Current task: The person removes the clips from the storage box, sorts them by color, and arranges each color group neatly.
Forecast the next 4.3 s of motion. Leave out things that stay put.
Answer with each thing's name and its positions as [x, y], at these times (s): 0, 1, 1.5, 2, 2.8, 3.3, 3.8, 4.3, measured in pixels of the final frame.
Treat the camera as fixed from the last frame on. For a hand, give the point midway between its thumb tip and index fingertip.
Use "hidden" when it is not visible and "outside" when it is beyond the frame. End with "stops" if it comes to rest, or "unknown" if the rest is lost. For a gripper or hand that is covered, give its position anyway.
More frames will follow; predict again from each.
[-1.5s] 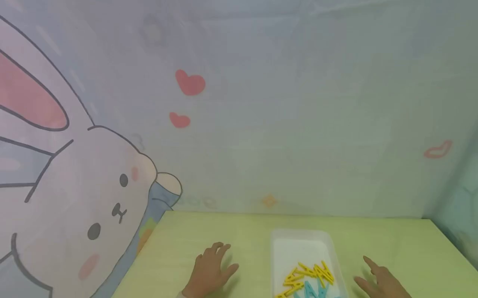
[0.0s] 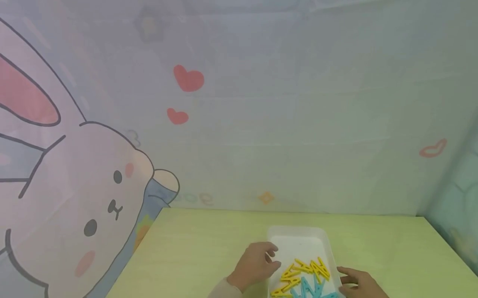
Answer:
yellow clothespin: [290, 274] hidden hidden [292, 255] [267, 242] [244, 240] [231, 240] [220, 239]
left hand: [275, 250] [286, 260] [284, 260] [284, 253] [261, 238] [241, 236] [227, 237] [215, 240]

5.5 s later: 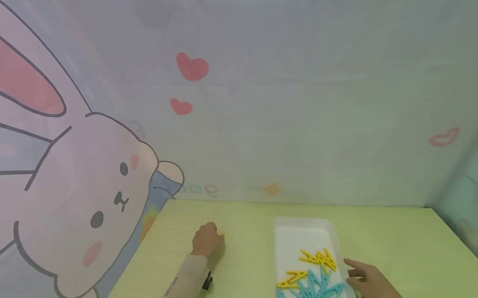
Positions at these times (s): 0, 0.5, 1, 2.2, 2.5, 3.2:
left hand: [219, 231] [230, 223] [260, 223] [305, 249] stops

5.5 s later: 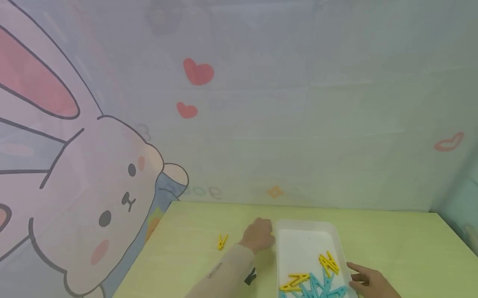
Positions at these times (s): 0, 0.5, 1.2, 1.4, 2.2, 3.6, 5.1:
left hand: [262, 232] [247, 232] [236, 234] [235, 234] [235, 235] [284, 241] [298, 261]

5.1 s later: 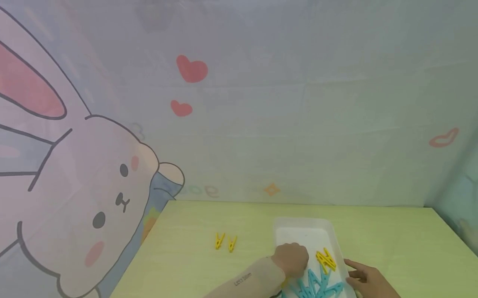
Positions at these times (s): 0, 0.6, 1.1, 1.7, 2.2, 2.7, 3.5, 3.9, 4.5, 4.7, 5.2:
yellow clothespin: hidden hidden [301, 264] [300, 259] [296, 249] [279, 246] [241, 237] [224, 232] [208, 237] stops
left hand: [295, 260] [294, 257] [292, 254] [292, 252] [289, 242] [276, 238] [241, 229] [225, 225] [208, 230] stops

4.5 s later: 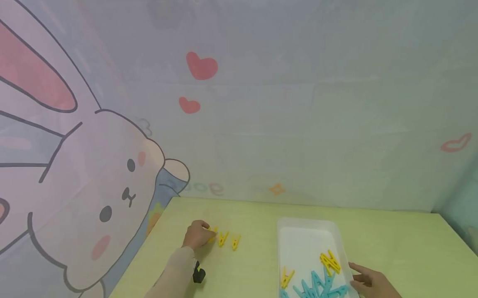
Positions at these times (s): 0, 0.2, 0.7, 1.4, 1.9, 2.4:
left hand: [212, 226] [210, 228] [209, 226] [212, 222] [234, 217] [260, 224]
right hand: [340, 266] [339, 266] [338, 258] stops

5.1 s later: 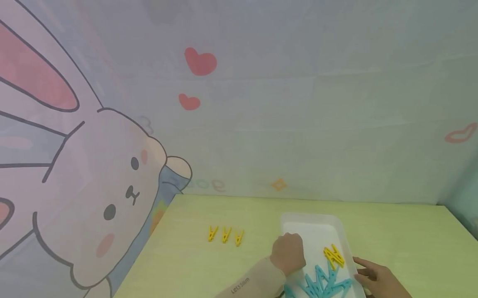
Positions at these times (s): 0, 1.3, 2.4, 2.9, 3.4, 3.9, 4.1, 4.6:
left hand: [292, 248] [251, 226] [248, 229] [251, 227] [267, 221] [290, 226] [299, 230] [318, 240]

